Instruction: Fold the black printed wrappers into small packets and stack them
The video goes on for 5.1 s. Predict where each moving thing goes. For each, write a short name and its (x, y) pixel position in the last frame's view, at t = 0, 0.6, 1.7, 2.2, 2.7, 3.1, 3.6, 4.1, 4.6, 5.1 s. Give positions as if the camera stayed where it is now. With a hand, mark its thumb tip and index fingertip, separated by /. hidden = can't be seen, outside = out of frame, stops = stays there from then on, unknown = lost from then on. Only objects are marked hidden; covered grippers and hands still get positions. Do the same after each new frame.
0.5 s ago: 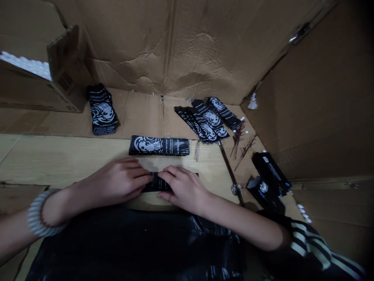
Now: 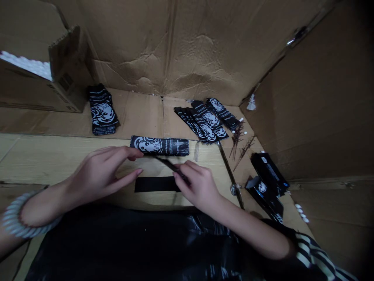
black skull-print wrapper: (168, 165) (165, 180) (167, 182) (171, 189) (171, 192) (169, 194) (171, 194) (172, 178) (175, 178) (177, 175)
left hand: (138, 170)/(142, 160) (136, 171)/(138, 170) (155, 174)/(166, 171) (168, 205)/(175, 148) (162, 199)/(175, 150) (154, 189)/(175, 155) (142, 178)/(167, 163) (166, 184)/(169, 183) (161, 196)/(171, 174) (163, 189)/(170, 176)
right hand: (176, 171)/(170, 170) (180, 189)/(180, 170) (174, 179)/(171, 169) (171, 183)/(166, 166) (170, 190)/(164, 164) (169, 196)/(163, 163) (180, 176)/(167, 156) (186, 176)/(200, 187) (192, 174)/(197, 180) (195, 170)/(197, 169)

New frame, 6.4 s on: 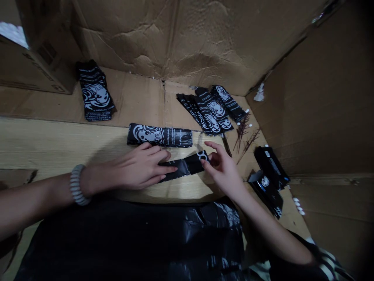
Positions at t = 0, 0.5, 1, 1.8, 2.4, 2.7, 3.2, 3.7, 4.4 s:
black skull-print wrapper: (181, 167) (168, 172) (164, 178) (165, 174) (166, 172) (167, 171) (167, 170) (169, 169) (171, 172)
left hand: (164, 174)/(175, 169) (159, 183)/(169, 164) (147, 172)/(149, 172) (149, 176)/(159, 170) (153, 172)/(160, 169) (154, 169)/(160, 167) (150, 164)/(159, 168) (156, 183)/(165, 177) (146, 180)/(162, 179)
right hand: (201, 161)/(202, 145) (177, 166)/(169, 144) (160, 188)/(157, 166) (165, 185)/(160, 159) (170, 181)/(164, 161) (172, 176)/(165, 163) (175, 184)/(167, 165) (175, 178)/(169, 159) (179, 171)/(178, 168)

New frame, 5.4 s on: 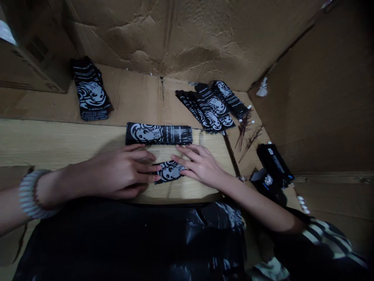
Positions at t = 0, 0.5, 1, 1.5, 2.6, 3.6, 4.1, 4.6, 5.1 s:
black skull-print wrapper: (169, 171) (168, 172) (166, 170) (176, 167) (173, 165) (178, 155) (176, 161) (185, 155) (189, 160)
black skull-print wrapper: (159, 133) (159, 133) (159, 133) (157, 134) hidden (115, 162) (126, 166) (137, 164) (147, 161)
left hand: (146, 184)/(159, 180) (143, 190)/(159, 183) (137, 148)/(152, 132) (135, 138)/(138, 117) unknown
right hand: (178, 171)/(170, 158) (175, 177)/(171, 154) (163, 183)/(162, 149) (170, 177)/(165, 151) (173, 173)/(164, 167) (172, 163)/(169, 168) (182, 166)/(175, 163) (196, 167)/(184, 167) (194, 165)/(191, 166)

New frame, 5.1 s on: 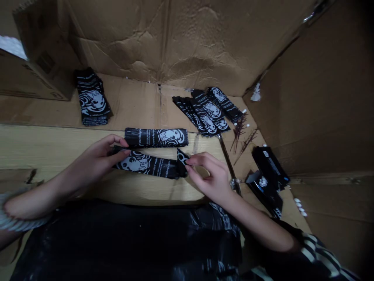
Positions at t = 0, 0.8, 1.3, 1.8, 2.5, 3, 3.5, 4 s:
black skull-print wrapper: (183, 162) (170, 165) (167, 166) stops
left hand: (132, 150)/(127, 147) (138, 154)/(131, 151) (140, 158)/(135, 147) (141, 161)/(138, 149) (139, 162)/(138, 150) stops
right hand: (188, 167)/(185, 168) (171, 175)/(168, 159) (167, 175)/(164, 158) (167, 175)/(162, 160) stops

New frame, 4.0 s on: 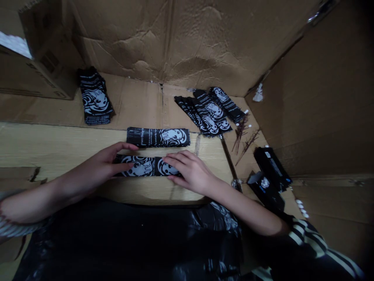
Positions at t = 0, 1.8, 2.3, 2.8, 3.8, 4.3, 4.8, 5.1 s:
black skull-print wrapper: (167, 167) (170, 165) (166, 169) (171, 170) (165, 169) (158, 168) (160, 166) (162, 168)
black skull-print wrapper: (143, 166) hidden hidden (114, 176) (133, 170) (131, 171) (149, 166) (159, 167)
right hand: (167, 175)/(162, 160) (183, 170)/(178, 171) (182, 172)/(175, 175) (184, 169)/(180, 175) (167, 180)/(160, 157) (159, 178)/(147, 172) (157, 187)/(152, 178) (174, 182)/(175, 174)

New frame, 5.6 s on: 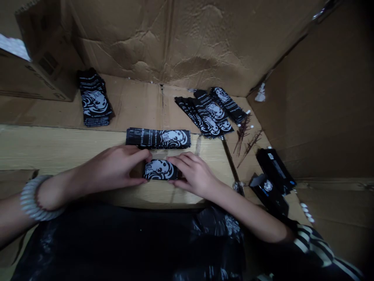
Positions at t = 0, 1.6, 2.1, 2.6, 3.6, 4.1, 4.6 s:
black skull-print wrapper: (163, 169) (158, 177) stops
stack of black printed wrappers: (158, 138) (159, 141) (160, 152) (157, 151) (156, 144) (156, 144) (163, 144)
left hand: (144, 175)/(149, 165) (144, 148)/(151, 119) (138, 160)/(145, 147) (146, 155)/(149, 147) (138, 151)/(141, 132) (140, 152)/(146, 134) (164, 139)/(169, 120)
right hand: (167, 181)/(164, 159) (177, 149)/(174, 128) (172, 157)/(176, 149) (173, 152)/(170, 147) (177, 150)/(172, 133) (186, 144)/(177, 142) (179, 140)/(185, 131)

